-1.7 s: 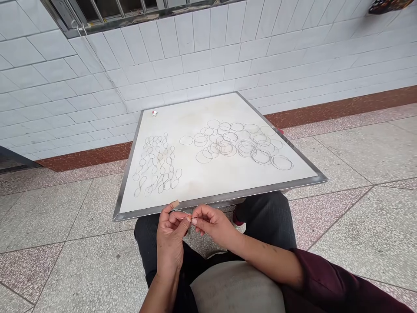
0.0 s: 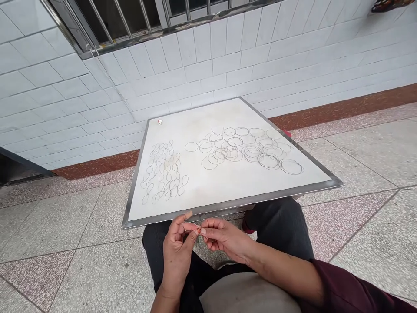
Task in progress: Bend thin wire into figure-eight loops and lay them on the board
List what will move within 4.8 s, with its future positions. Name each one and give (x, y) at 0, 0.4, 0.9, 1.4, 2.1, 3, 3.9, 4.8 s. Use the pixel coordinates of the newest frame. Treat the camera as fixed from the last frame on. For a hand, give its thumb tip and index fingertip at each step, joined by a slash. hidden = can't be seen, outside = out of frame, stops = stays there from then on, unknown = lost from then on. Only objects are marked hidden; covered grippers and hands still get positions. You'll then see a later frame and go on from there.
thin wire loop: (199, 230) (198, 230) (198, 232) (191, 209) (181, 184) (180, 185) (188, 205) (186, 208)
left hand: (199, 229)/(190, 215) (198, 229)/(191, 216) (199, 227)/(190, 219) (187, 205)/(181, 199) (181, 183)/(177, 178) (176, 185)/(177, 184) (185, 208)/(181, 199) (186, 211)/(184, 201)
right hand: (200, 230)/(205, 235) (198, 231)/(204, 236) (196, 229)/(203, 238) (190, 206)/(193, 217) (178, 179)/(183, 183) (181, 175)/(186, 180) (189, 195)/(192, 199) (191, 198)/(192, 201)

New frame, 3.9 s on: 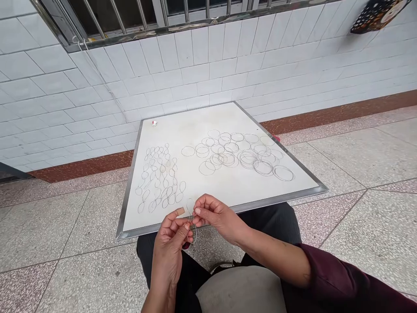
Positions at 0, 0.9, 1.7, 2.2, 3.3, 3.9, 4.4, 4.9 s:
thin wire loop: (192, 218) (190, 221) (193, 226) (195, 230) (196, 229) (198, 230) (201, 231) (203, 230)
left hand: (189, 221)/(184, 210) (190, 225)/(187, 213) (194, 226)/(186, 211) (196, 230)/(190, 214) (201, 233)/(196, 217) (205, 233)/(197, 218) (209, 235)/(200, 218) (203, 230)/(194, 214)
right hand: (195, 209)/(196, 211) (196, 211)/(196, 214) (192, 225)/(192, 219) (194, 227)/(188, 218) (196, 226)/(194, 221) (199, 227)/(196, 226) (203, 227)/(201, 227) (204, 227)/(202, 227)

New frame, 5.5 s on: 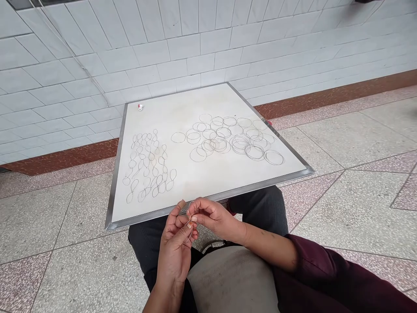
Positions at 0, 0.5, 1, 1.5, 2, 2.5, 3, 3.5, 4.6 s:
left hand: (193, 222)/(183, 203) (193, 221)/(184, 202) (188, 217)/(179, 202) (191, 219)/(183, 204) (190, 223)/(178, 205) (188, 219)/(172, 205) (187, 219)/(172, 205) (184, 216)/(170, 205) (186, 211)/(174, 199)
right hand: (192, 218)/(191, 217) (193, 215)/(192, 216) (193, 217)/(191, 209) (191, 222)/(189, 209) (193, 223)/(191, 217) (193, 230)/(189, 225) (192, 227)/(193, 228) (191, 224)/(191, 227) (191, 218)/(192, 220)

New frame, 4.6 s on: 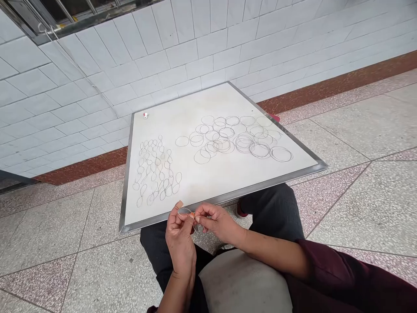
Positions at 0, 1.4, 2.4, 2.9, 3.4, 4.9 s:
left hand: (191, 212)/(179, 202) (188, 214)/(179, 204) (188, 213)/(178, 200) (185, 211)/(176, 199) (184, 212)/(178, 199) (198, 224)/(190, 211)
right hand: (195, 219)/(197, 221) (194, 237)/(191, 228) (198, 232)/(188, 222) (190, 222)/(190, 221) (191, 219)/(191, 217) (197, 222)/(200, 223)

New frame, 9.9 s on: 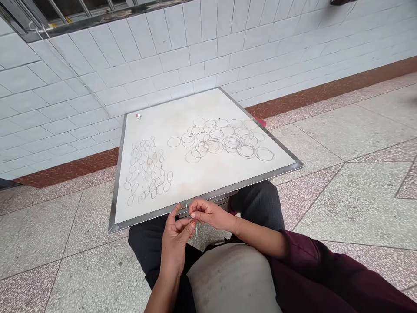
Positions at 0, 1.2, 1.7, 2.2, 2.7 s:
thin wire loop: (192, 219) (192, 216) (189, 215) (187, 212) (180, 206)
left hand: (194, 221)/(180, 205) (196, 219)/(176, 200) (189, 215)/(173, 201) (188, 212)/(174, 199) (182, 206)/(172, 195)
right hand: (191, 216)/(191, 215) (190, 213)/(191, 214) (186, 212)/(189, 213) (183, 209)/(186, 210) (178, 207)/(181, 204)

